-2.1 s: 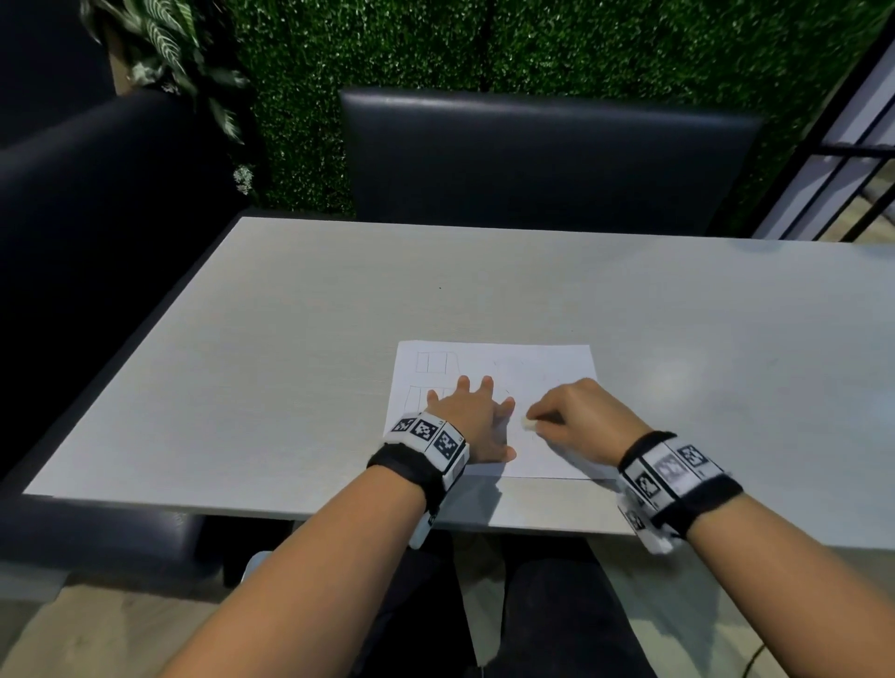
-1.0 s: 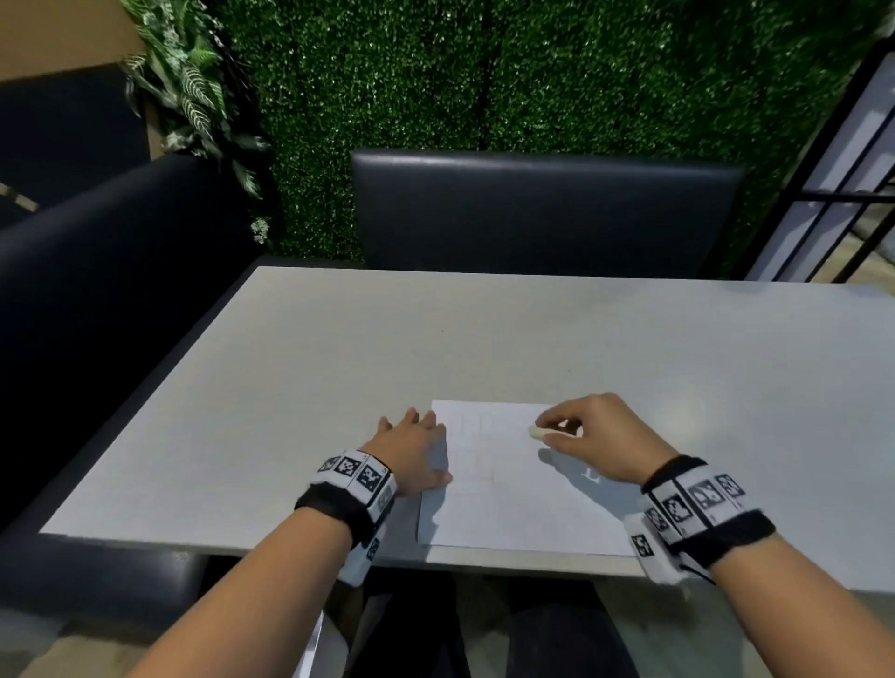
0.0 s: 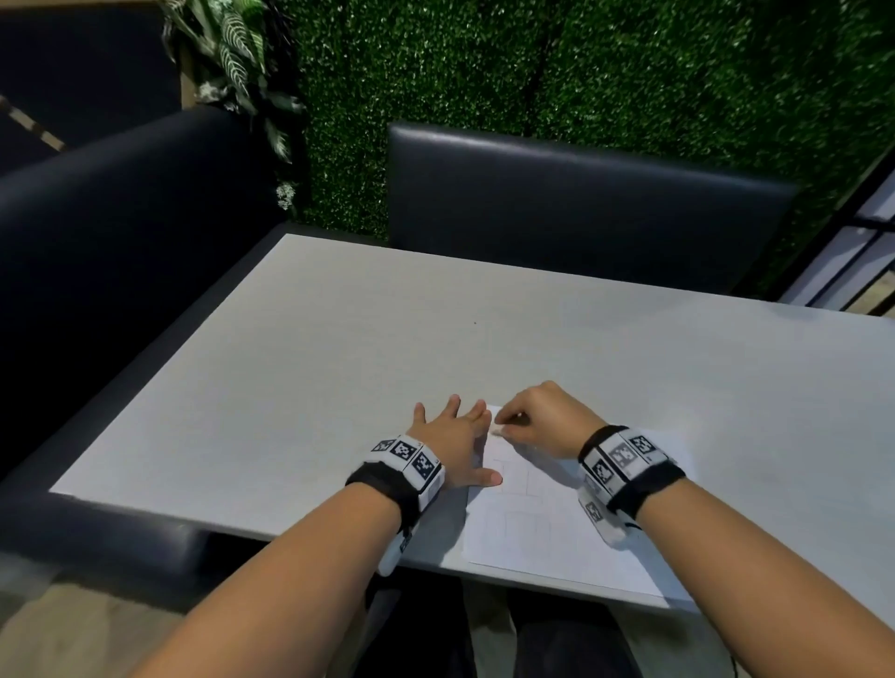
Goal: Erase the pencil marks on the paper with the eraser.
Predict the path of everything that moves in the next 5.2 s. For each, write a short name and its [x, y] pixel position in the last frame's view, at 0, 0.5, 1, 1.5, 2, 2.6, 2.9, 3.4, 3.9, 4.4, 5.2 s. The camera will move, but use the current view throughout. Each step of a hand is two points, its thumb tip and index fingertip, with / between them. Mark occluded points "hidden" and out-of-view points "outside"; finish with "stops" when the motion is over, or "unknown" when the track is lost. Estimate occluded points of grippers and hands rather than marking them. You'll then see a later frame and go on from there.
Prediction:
small white eraser: [496, 428] [502, 414] [501, 419] [508, 436] [508, 455] [513, 416] [515, 456] [520, 439] [522, 424] [524, 412] [531, 430]
left hand: [499, 478]/[487, 412] [498, 474]/[485, 409] [497, 477]/[484, 410] [498, 477]/[485, 409] [496, 478]/[485, 410] [496, 478]/[484, 411] [496, 478]/[484, 410] [495, 478]/[484, 410] [497, 476]/[483, 413] [498, 477]/[485, 411] [506, 457]/[494, 429]
right hand: [499, 430]/[498, 428] [500, 412]/[500, 407] [502, 416]/[501, 413] [511, 434]/[508, 430] [510, 452]/[507, 449] [512, 416]/[513, 414] [520, 455]/[516, 452] [524, 436]/[519, 432] [524, 423]/[526, 425] [525, 411]/[525, 412] [536, 428]/[531, 426]

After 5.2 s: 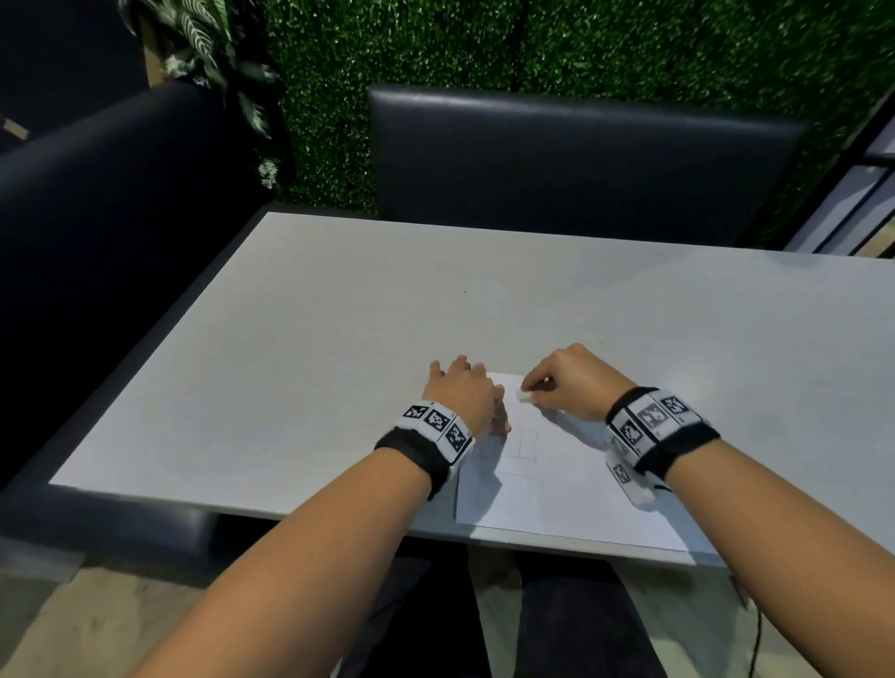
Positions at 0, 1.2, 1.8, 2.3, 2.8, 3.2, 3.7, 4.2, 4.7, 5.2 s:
small white eraser: [524, 396] [534, 419] [528, 395] [527, 396] [525, 397] [528, 389] [534, 405] [533, 414] [541, 419] [537, 394]
left hand: [501, 424]/[489, 397] [507, 426]/[491, 393] [508, 424]/[495, 395] [509, 427]/[497, 399] [510, 424]/[498, 398] [509, 424]/[500, 396] [516, 421]/[502, 398] [518, 426]/[505, 397] [514, 427]/[509, 395] [517, 430]/[507, 390]
right hand: [529, 393]/[525, 392] [542, 417]/[535, 418] [529, 396]/[531, 400] [527, 393]/[527, 394] [528, 396]/[527, 396] [530, 387]/[528, 388] [537, 405]/[535, 402] [538, 412]/[533, 411] [543, 418]/[542, 418] [540, 394]/[537, 394]

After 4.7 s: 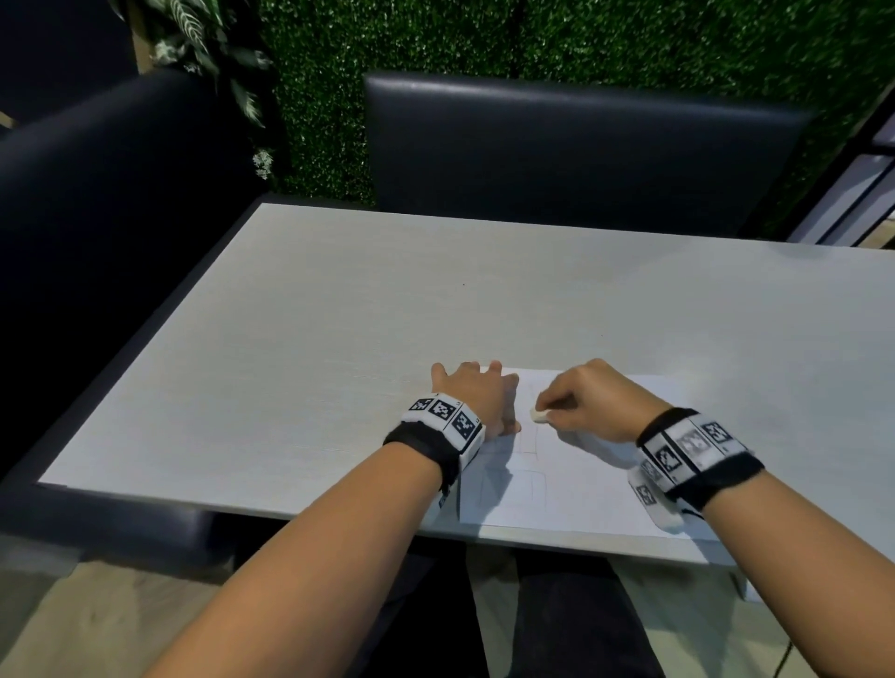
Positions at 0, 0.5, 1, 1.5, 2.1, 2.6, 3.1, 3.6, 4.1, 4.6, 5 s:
small white eraser: [540, 415] [536, 389] [540, 385] [537, 394] [528, 413] [541, 411] [539, 406] [541, 445] [543, 460] [540, 425] [533, 429]
left hand: [512, 422]/[508, 390] [515, 426]/[505, 385] [518, 434]/[505, 383] [519, 433]/[504, 386] [519, 432]/[504, 387] [520, 430]/[509, 378] [525, 454]/[514, 420] [515, 476]/[520, 400] [516, 477]/[516, 398] [516, 476]/[517, 397] [517, 475]/[506, 388]
right hand: [542, 414]/[541, 414] [538, 389]/[536, 390] [542, 382]/[540, 383] [539, 392]/[535, 392] [534, 412]/[528, 413] [546, 412]/[540, 416] [550, 405]/[536, 403] [552, 447]/[549, 452] [548, 459]/[543, 463] [547, 423]/[537, 423] [535, 429]/[532, 431]

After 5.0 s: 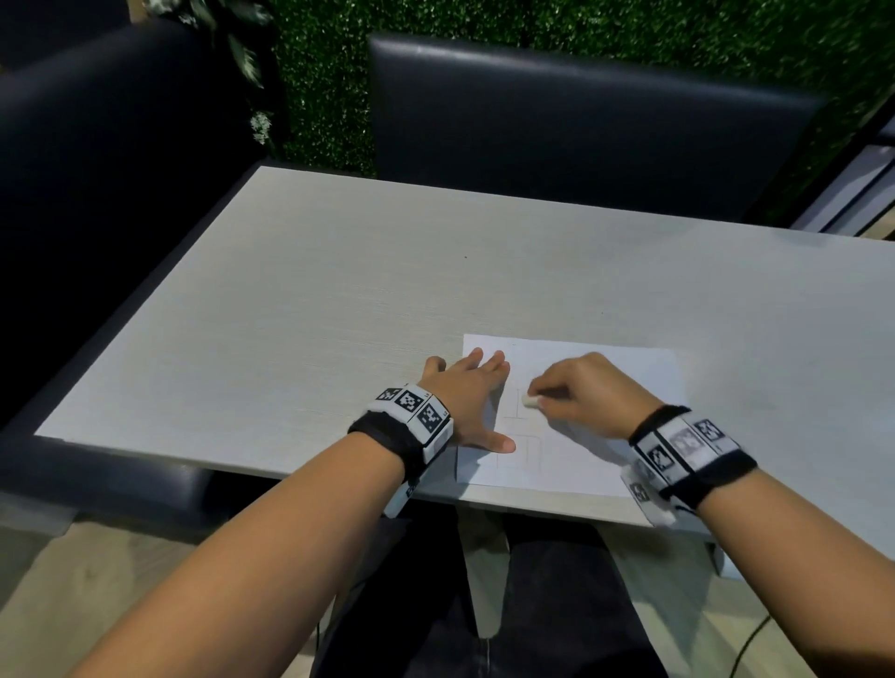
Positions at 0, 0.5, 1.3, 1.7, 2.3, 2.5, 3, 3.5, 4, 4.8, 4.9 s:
small white eraser: [531, 400] [523, 382] [523, 407] [521, 409] [516, 383] [521, 411] [515, 417] [510, 382] [503, 377] [494, 385] [494, 381]
left hand: [514, 444]/[505, 360] [513, 445]/[504, 359] [515, 446]/[506, 360] [515, 446]/[506, 360] [513, 422]/[497, 358] [497, 431]/[496, 356] [488, 442]/[497, 356] [490, 441]/[496, 354] [491, 442]/[491, 351] stops
right hand: [534, 400]/[530, 402] [524, 380]/[522, 383] [522, 405]/[521, 405] [520, 407]/[517, 409] [514, 381]/[520, 388] [520, 409]/[522, 412] [516, 415]/[516, 419] [512, 382]/[511, 383] [506, 375]/[502, 378] [500, 383]/[496, 388] [501, 378]/[494, 382]

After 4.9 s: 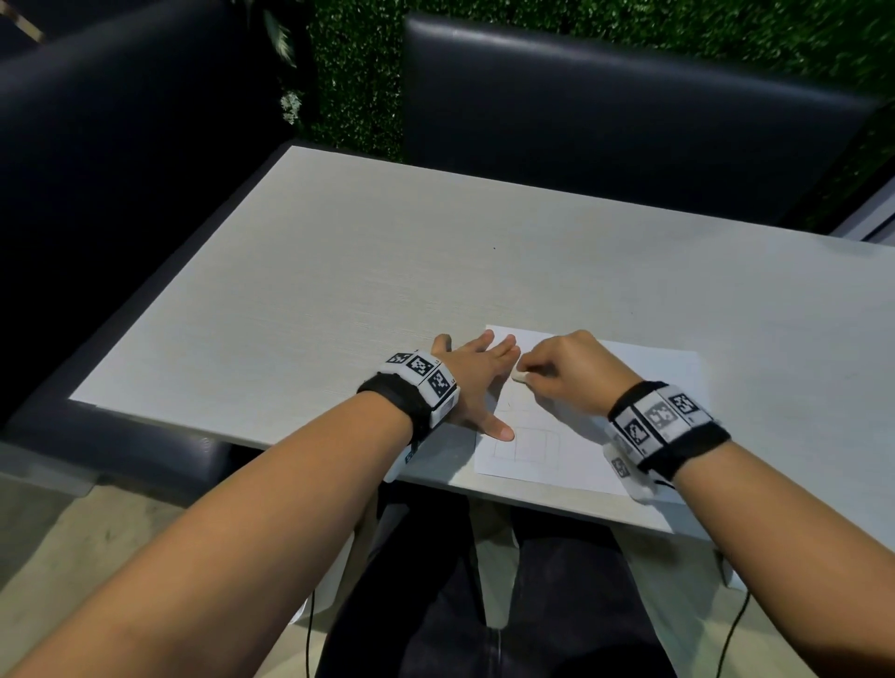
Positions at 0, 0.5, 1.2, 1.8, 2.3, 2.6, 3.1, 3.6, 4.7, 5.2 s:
small white eraser: [519, 376] [516, 400] [509, 364] [500, 395] [501, 424] [503, 378] [517, 407] [514, 425] [527, 420] [535, 429]
right hand: [527, 373]/[519, 376] [519, 399]/[519, 405] [511, 366]/[505, 367] [511, 393]/[514, 402] [506, 425]/[510, 434] [513, 375]/[515, 386] [528, 405]/[519, 410] [521, 425]/[515, 427] [537, 419]/[527, 419] [540, 430]/[532, 427]

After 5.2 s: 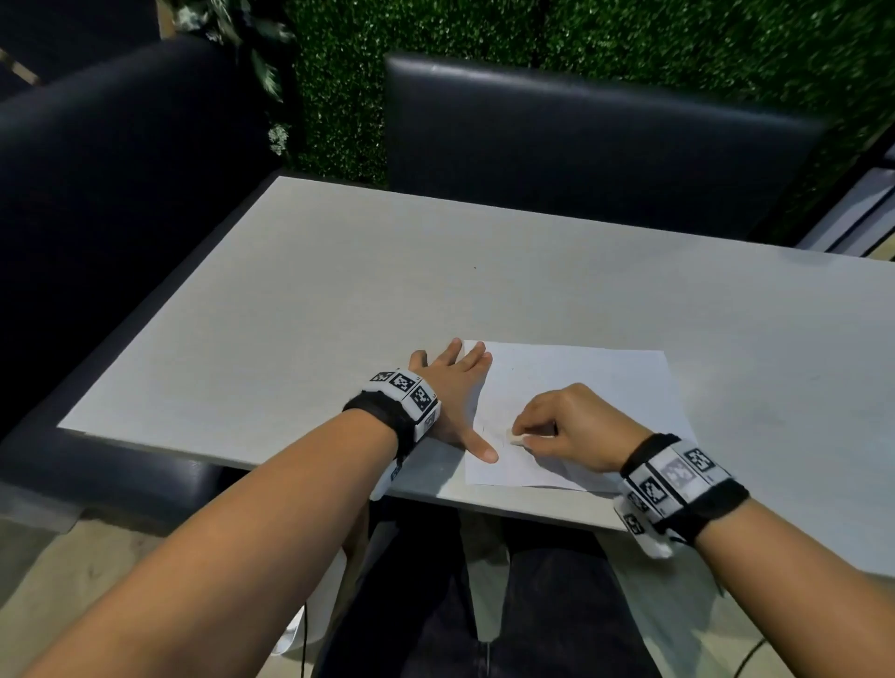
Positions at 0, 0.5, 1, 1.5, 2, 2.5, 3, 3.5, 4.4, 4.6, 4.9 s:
white sheet of paper with pencil marks: [575, 415] [584, 408] [585, 402] [585, 402] [585, 402] [585, 402] [582, 373] [586, 398] [592, 403] stops
small white eraser: [516, 439] [509, 403] [507, 454] [503, 450] [504, 418] [502, 422] [511, 420] [525, 414] [511, 420] [514, 447] [519, 454]
left hand: [498, 462]/[486, 353] [481, 463]/[489, 378] [489, 449]/[494, 379] [490, 453]/[496, 379] [489, 456]/[497, 379] [490, 456]/[496, 378] [510, 437]/[499, 383] [505, 443]/[502, 389] [502, 458]/[507, 383] stops
right hand: [520, 439]/[514, 437] [508, 403]/[506, 405] [515, 456]/[505, 449] [504, 446]/[503, 442] [507, 417]/[503, 412] [502, 418]/[501, 421] [521, 422]/[518, 418] [530, 412]/[522, 406] [517, 416]/[510, 417] [519, 442]/[511, 440] [534, 455]/[526, 456]

